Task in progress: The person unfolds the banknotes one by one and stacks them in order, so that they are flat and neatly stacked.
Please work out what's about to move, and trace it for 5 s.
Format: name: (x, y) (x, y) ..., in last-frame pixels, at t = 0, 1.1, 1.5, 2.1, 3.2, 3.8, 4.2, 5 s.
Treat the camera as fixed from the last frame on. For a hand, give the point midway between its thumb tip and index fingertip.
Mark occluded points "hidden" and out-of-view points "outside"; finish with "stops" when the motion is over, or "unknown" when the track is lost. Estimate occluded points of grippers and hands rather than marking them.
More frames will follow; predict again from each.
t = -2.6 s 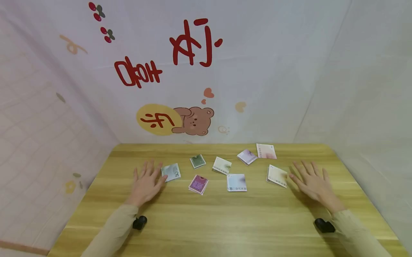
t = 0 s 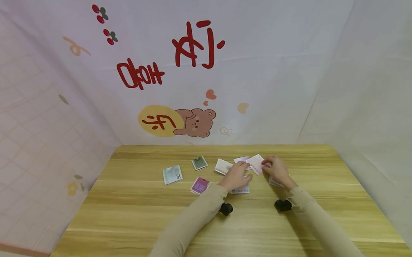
pink 100 banknote: (256, 163) (256, 165) (255, 166) (254, 168) (250, 173) (241, 192) (241, 192) (229, 188)
left hand: (252, 171) (250, 162) (248, 163) (247, 166) (244, 166) (240, 177) (235, 182) (227, 193)
right hand: (264, 166) (262, 167) (262, 169) (262, 170) (255, 164) (250, 184) (249, 185) (235, 190)

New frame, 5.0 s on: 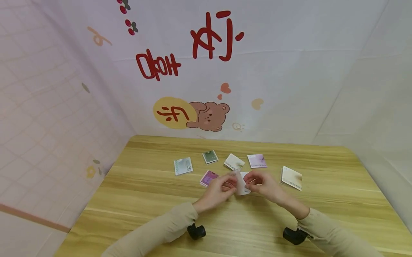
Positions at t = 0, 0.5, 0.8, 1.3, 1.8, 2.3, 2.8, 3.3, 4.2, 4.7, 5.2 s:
pink 100 banknote: (241, 183) (238, 182) (239, 182) (236, 181) (231, 179) (227, 182) (220, 191) (213, 202) (203, 205) stops
left hand: (238, 187) (236, 185) (236, 184) (227, 180) (211, 175) (207, 176) (200, 187) (193, 198) (184, 201) (184, 201) (186, 197)
right hand: (246, 185) (238, 189) (239, 190) (244, 189) (254, 184) (250, 188) (242, 194) (234, 204) (222, 209) (224, 211) (224, 206)

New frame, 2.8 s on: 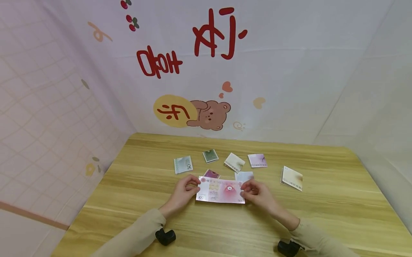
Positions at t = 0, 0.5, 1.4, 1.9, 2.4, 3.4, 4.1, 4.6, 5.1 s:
pink 100 banknote: (221, 191) (213, 202) (203, 205) stops
left hand: (200, 187) (193, 197) (184, 200) (184, 200) (186, 196) (175, 173) (176, 165) (178, 168) (179, 169)
right hand: (242, 194) (234, 204) (223, 209) (224, 211) (224, 205) (210, 189) (202, 185) (191, 177) (189, 177)

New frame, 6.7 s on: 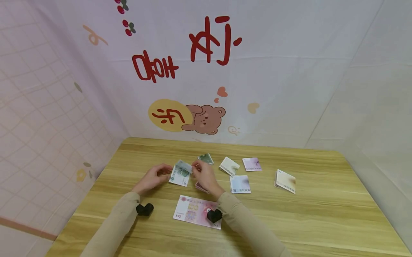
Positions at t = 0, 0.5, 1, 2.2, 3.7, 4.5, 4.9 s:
light green 50 banknote: (181, 173) (184, 169) (192, 172) (207, 177) (202, 205) (198, 209) (198, 207)
left hand: (171, 173) (171, 170) (175, 169) (191, 174) (186, 197) (181, 203) (181, 201)
right hand: (192, 168) (199, 166) (208, 167) (226, 176) (220, 209) (216, 211) (217, 207)

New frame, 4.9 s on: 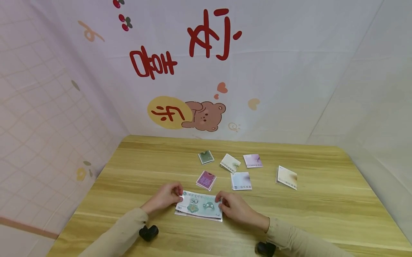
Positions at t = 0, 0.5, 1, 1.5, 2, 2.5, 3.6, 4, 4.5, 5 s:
left hand: (182, 199) (182, 199) (184, 200) (182, 198) (193, 190) (214, 187) (263, 180) (277, 183) (280, 179) (276, 179)
right hand: (218, 205) (218, 205) (218, 205) (220, 206) (239, 201) (264, 189) (295, 179) (293, 178) (292, 179) (289, 182)

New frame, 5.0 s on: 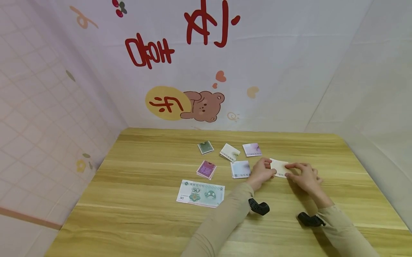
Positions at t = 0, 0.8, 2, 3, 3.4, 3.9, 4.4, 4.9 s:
beige 20 banknote: (279, 168) (272, 170) (259, 165) (262, 170) (257, 176) (256, 176) (254, 174) (250, 174)
left hand: (276, 168) (269, 169) (259, 174) (262, 174) (258, 172) (257, 172) (251, 168) (238, 166)
right hand: (288, 171) (281, 175) (269, 172) (266, 168) (260, 174) (258, 175) (261, 173) (267, 173)

